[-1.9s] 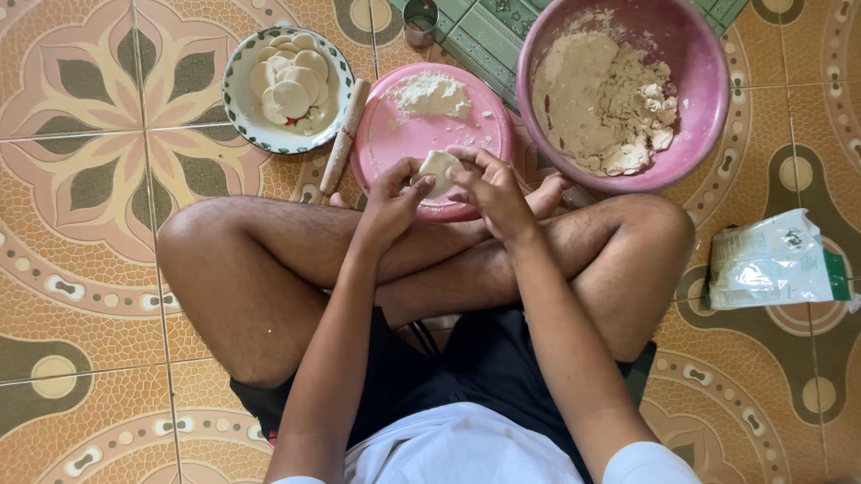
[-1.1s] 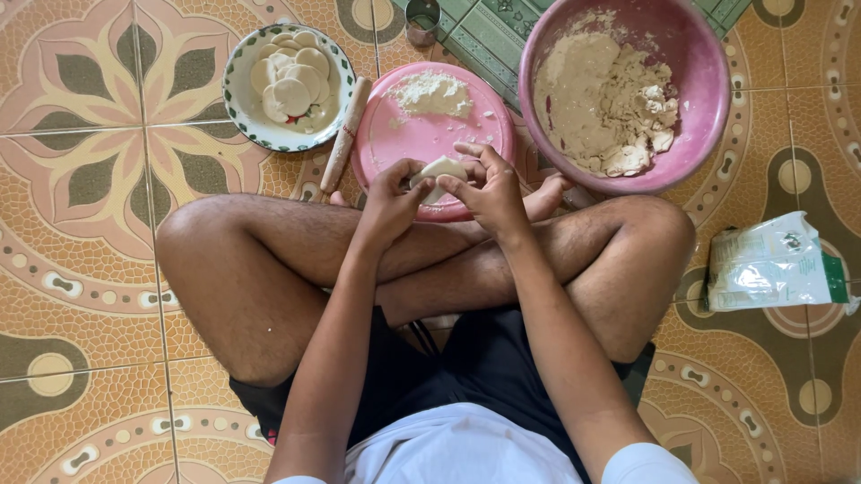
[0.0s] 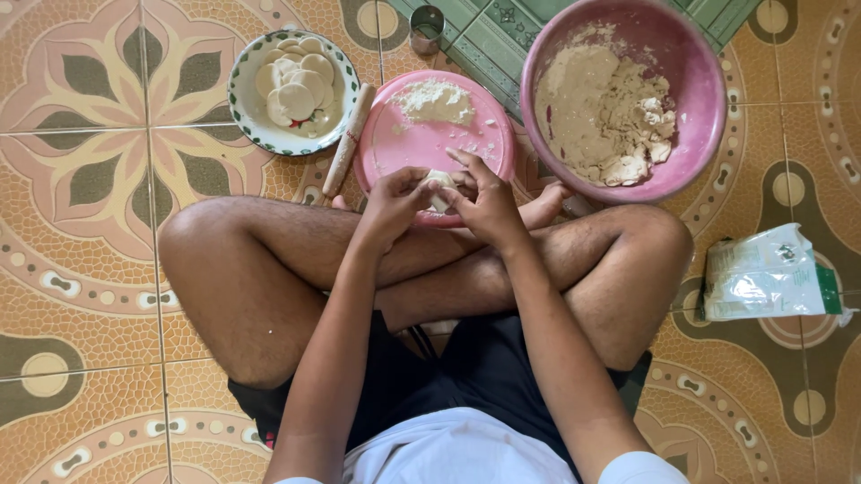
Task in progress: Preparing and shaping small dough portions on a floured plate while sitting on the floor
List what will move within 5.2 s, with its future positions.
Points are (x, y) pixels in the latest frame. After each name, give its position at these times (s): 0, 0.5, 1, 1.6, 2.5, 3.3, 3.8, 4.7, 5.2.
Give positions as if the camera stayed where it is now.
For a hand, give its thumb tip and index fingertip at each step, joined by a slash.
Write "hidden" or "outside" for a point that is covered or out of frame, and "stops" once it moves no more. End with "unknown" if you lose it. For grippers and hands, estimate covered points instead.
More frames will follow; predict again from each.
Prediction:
small white dough piece: (439, 190) (445, 181) (445, 181) (448, 179) (445, 175) (453, 177) (449, 175) (437, 180) (438, 176)
right hand: (444, 191)/(452, 148) (442, 182)/(454, 176) (451, 170)/(452, 176) (438, 184)/(445, 183) (452, 173)/(452, 170) (449, 172)/(453, 171) (462, 160)/(463, 167) (435, 185)/(442, 186) (441, 177)/(443, 172)

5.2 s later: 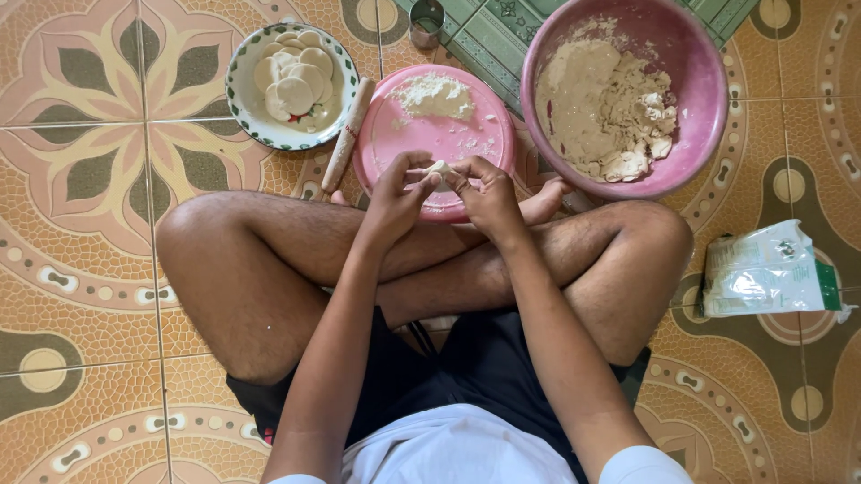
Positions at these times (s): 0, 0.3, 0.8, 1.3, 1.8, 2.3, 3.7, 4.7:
left hand: (437, 178)/(428, 156) (442, 187)/(442, 182) (441, 189)/(441, 184) (447, 195)/(443, 192) (445, 182)/(441, 177) (444, 180)/(442, 163) (434, 183)/(427, 171) (436, 173)/(420, 162)
right hand: (441, 173)/(443, 168) (437, 177)/(438, 172) (441, 177)/(445, 171) (438, 184)/(443, 179) (446, 173)/(449, 171) (449, 169)/(447, 170) (448, 176)/(454, 160) (460, 189)/(478, 125)

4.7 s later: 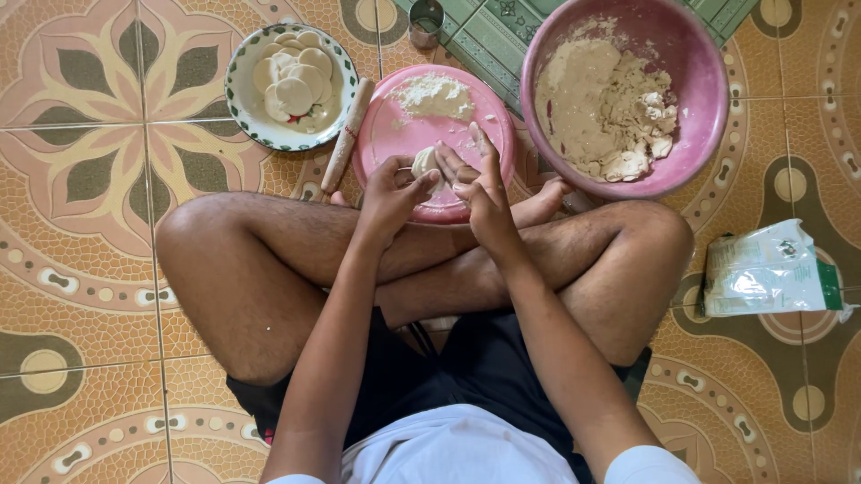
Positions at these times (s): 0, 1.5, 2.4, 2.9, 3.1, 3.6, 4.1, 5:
small white dough piece: (426, 165) (444, 177) (437, 173) (437, 178) (442, 175) (440, 178) (437, 179) (429, 172)
left hand: (435, 172)/(419, 161) (442, 197)/(438, 189) (437, 185)/(421, 157) (448, 198)/(442, 183) (433, 186)/(435, 180) (434, 181)/(433, 170) (431, 179)/(432, 171) (431, 175)/(426, 163)
right hand: (459, 188)/(477, 124) (441, 171)/(445, 172) (442, 174)/(448, 176) (434, 180)/(437, 176) (441, 175)/(447, 174) (446, 170)/(446, 169) (454, 164)/(446, 153) (437, 181)/(446, 185)

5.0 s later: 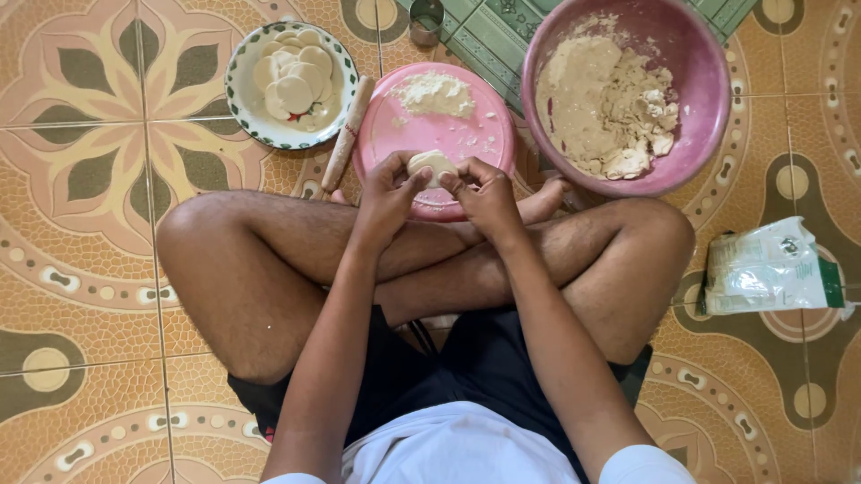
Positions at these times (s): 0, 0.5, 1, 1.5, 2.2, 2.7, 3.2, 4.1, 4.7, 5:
left hand: (433, 171)/(427, 159) (432, 174)/(430, 166) (436, 180)/(429, 161) (445, 185)/(427, 160) (427, 172)/(416, 157) (441, 184)/(435, 176) (438, 179)/(433, 166) (449, 184)/(445, 173) (443, 187)/(443, 175) (435, 173)/(428, 175)
right hand: (439, 177)/(448, 181) (429, 185)/(441, 163) (437, 176)/(446, 179) (440, 181)/(445, 169) (441, 177)/(449, 161) (442, 181)/(448, 177) (441, 176)/(450, 174) (443, 171)/(450, 170) (438, 177)/(449, 155) (446, 181)/(455, 175)

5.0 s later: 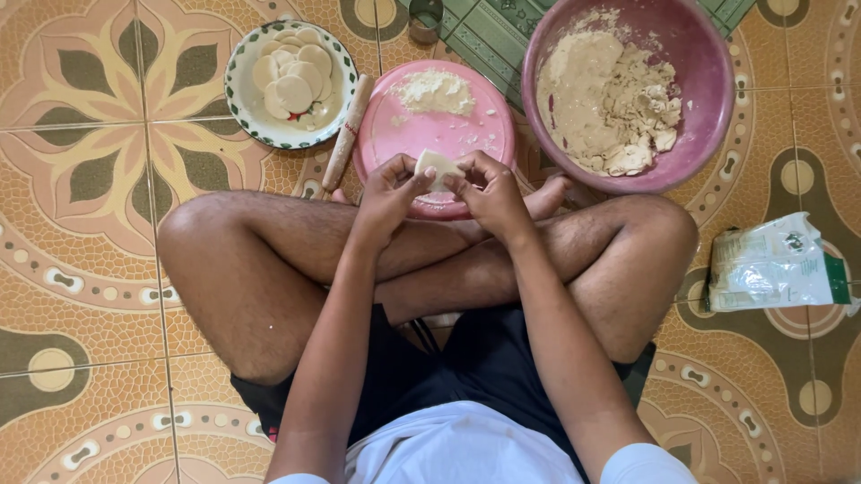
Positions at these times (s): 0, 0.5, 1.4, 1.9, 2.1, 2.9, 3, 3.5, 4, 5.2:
left hand: (433, 172)/(426, 174) (439, 177)/(427, 168) (432, 174)/(424, 158) (443, 182)/(434, 166) (448, 183)/(440, 173) (437, 171)/(435, 155) (442, 179)/(433, 163) (441, 180)/(440, 160) (441, 181)/(440, 170) (435, 180)/(436, 175)
right hand: (444, 179)/(454, 173) (447, 177)/(453, 175) (446, 178)/(450, 172) (447, 174)/(452, 172) (452, 177)/(460, 178) (446, 182)/(454, 170) (446, 182)/(451, 174) (448, 175)/(451, 169) (439, 177)/(445, 170) (454, 168)/(459, 157)

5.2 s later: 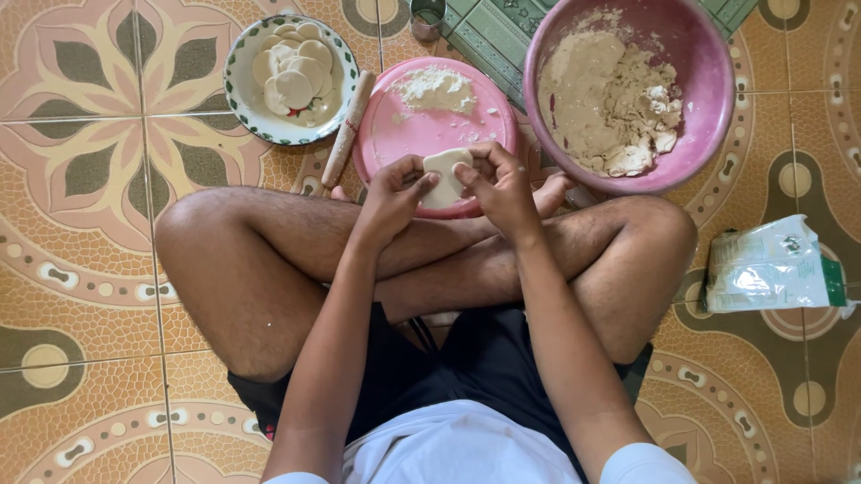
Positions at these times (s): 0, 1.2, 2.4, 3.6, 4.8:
small white dough piece: (445, 177) (422, 185) (412, 147) (418, 146) (414, 128)
left hand: (437, 178)/(438, 173) (360, 128)/(430, 142) (352, 112)/(410, 122) (343, 111)/(424, 112) (334, 106)/(406, 107)
right hand: (456, 167)/(461, 155) (425, 172)/(432, 150) (447, 81)/(450, 81) (434, 108)/(439, 114) (401, 218)/(405, 151)

